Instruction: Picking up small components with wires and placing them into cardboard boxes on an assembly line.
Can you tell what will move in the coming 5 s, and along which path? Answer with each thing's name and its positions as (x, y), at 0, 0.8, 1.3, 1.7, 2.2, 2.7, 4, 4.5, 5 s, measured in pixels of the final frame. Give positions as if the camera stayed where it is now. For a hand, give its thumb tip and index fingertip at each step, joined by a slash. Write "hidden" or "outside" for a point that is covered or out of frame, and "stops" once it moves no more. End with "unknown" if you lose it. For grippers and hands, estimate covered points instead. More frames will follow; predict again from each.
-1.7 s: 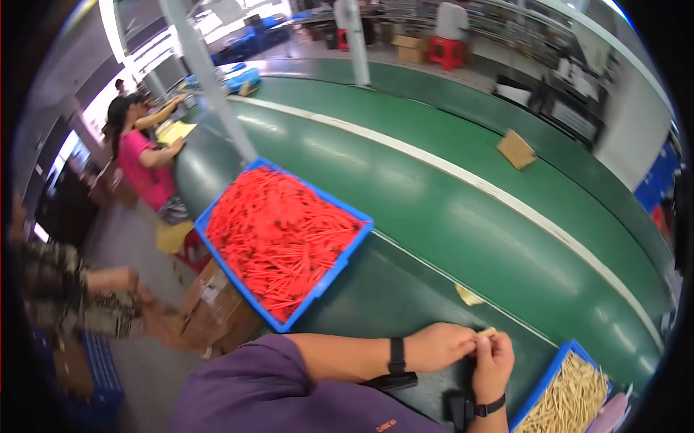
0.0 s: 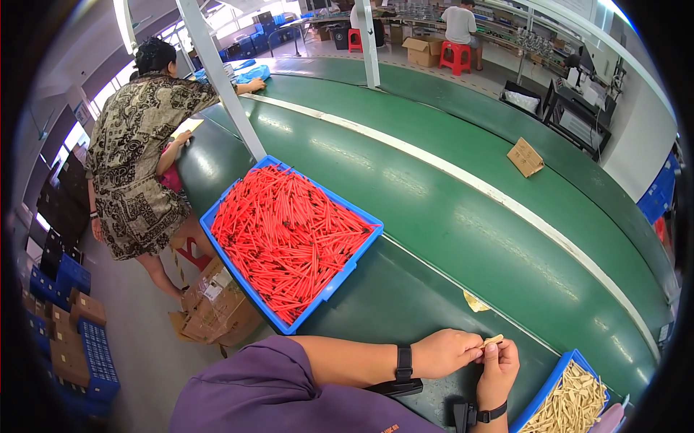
small wooden spatula: (489, 342) (490, 342) (490, 341) (489, 340) (492, 343) (472, 330) stops
right hand: (491, 343)/(489, 345) (493, 342)/(490, 346) (492, 342)/(490, 345) (491, 342)/(490, 345) (489, 347)/(486, 348) (477, 337)/(472, 341) unknown

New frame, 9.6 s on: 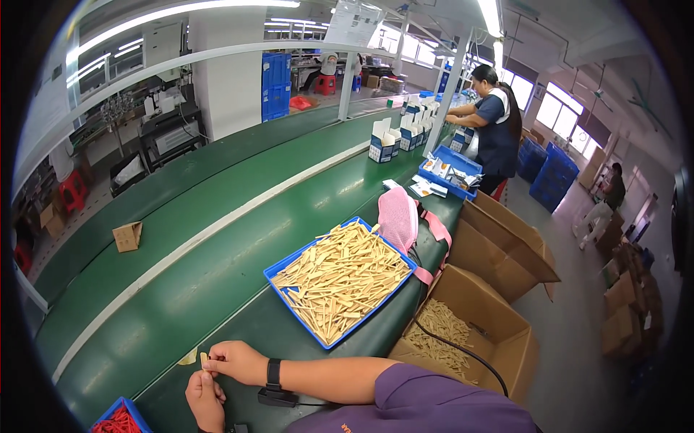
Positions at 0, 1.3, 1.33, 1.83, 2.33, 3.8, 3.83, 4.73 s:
small wooden spatula: (204, 363) (217, 365) (216, 365) (196, 362) (213, 365) (212, 368) (212, 368) (228, 354)
left hand: (201, 370)/(214, 379) (216, 375)/(224, 372) (216, 375)/(225, 373) (197, 371)/(206, 367) (217, 378)/(226, 377) (215, 378)/(224, 379) (215, 378)/(224, 379) (226, 367)/(234, 363)
right hand: (205, 362)/(211, 366) (397, 158)/(402, 166) (397, 158)/(401, 166) (223, 351)/(231, 347) (215, 365)/(216, 364) (214, 365)/(213, 367) (215, 365)/(213, 366) (229, 350)/(229, 355)

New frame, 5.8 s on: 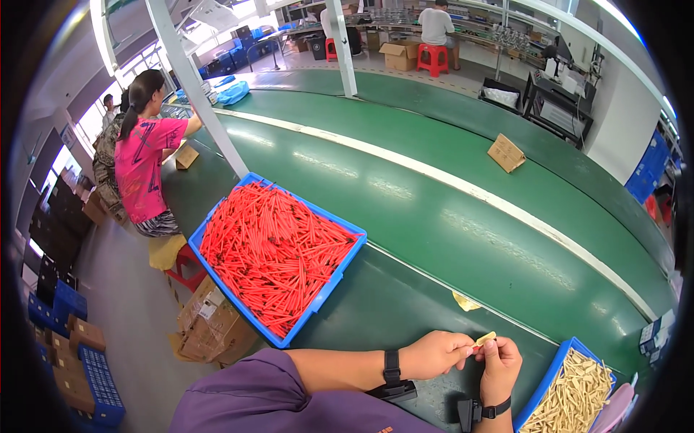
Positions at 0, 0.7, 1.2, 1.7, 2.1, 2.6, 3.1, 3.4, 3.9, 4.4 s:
small wooden spatula: (483, 340) (481, 340) (466, 336) (464, 335) (466, 336) (463, 333) (465, 332) (470, 336) (483, 339) (482, 342)
left hand: (470, 347)/(468, 356) (469, 348)/(464, 356) (455, 347)/(457, 351) (453, 346)/(454, 351) (454, 345)/(454, 352) (451, 343)/(450, 349) (455, 341)/(452, 349) (460, 349)/(463, 349) (472, 345)/(464, 354) (472, 346)/(464, 354)
right hand: (489, 339)/(486, 342) (487, 338)/(482, 342) (472, 338)/(468, 337) (471, 336)/(465, 337) (471, 336)/(466, 337) (469, 335)/(464, 335) (475, 332)/(465, 340) (477, 339)/(471, 340) (490, 337)/(486, 343) unknown

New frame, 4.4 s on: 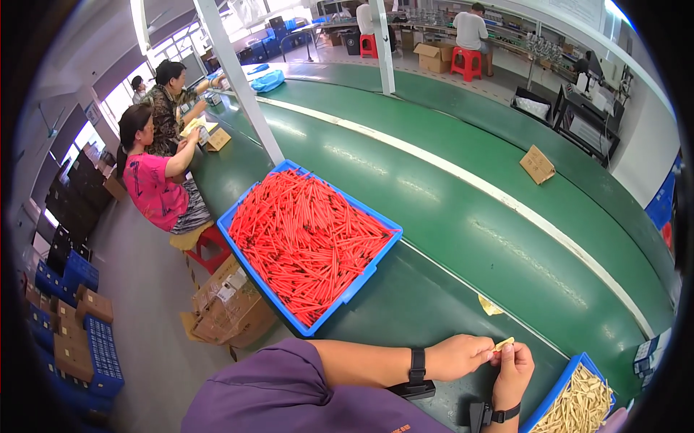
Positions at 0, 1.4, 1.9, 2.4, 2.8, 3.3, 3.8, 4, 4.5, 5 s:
small wooden spatula: (501, 345) (498, 340) (483, 330) (485, 336) (484, 337) (481, 331) (501, 346) stops
left hand: (491, 348)/(483, 355) (489, 348)/(480, 354) (474, 344)/(474, 348) (473, 342)/(470, 351) (471, 343)/(469, 352) (471, 342)/(472, 349) (490, 355)/(480, 360) stops

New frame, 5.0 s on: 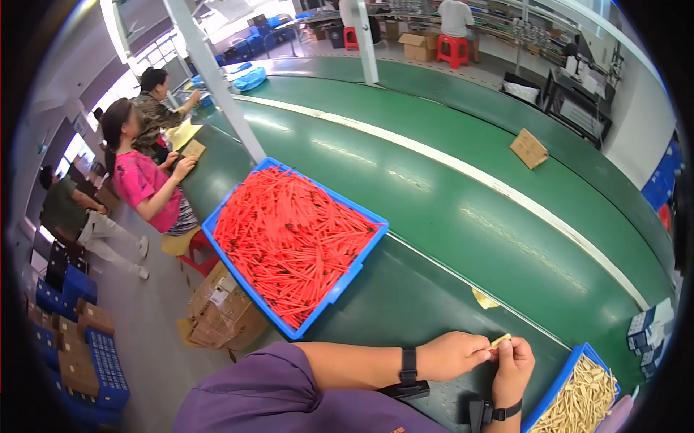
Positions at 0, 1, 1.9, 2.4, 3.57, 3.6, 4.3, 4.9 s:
small wooden spatula: (498, 342) (499, 343) (490, 339) (607, 346) (637, 311) (637, 310) hidden hidden
small red plastic brush: hidden hidden hidden (605, 349) (633, 316) (633, 315) hidden hidden
left hand: (487, 350)/(478, 354) (488, 350)/(476, 356) (475, 343)/(473, 350) (479, 346)/(485, 346) (469, 335)/(474, 332) (469, 335)/(473, 332) (461, 338)/(465, 334) (338, 272)/(349, 258)
right hand: (504, 338)/(500, 342) (505, 340)/(501, 343) (499, 339)/(491, 339) (617, 351)/(610, 353) (639, 310)/(636, 318) (639, 310)/(636, 317) (629, 309)/(627, 312) (590, 379)/(595, 370)

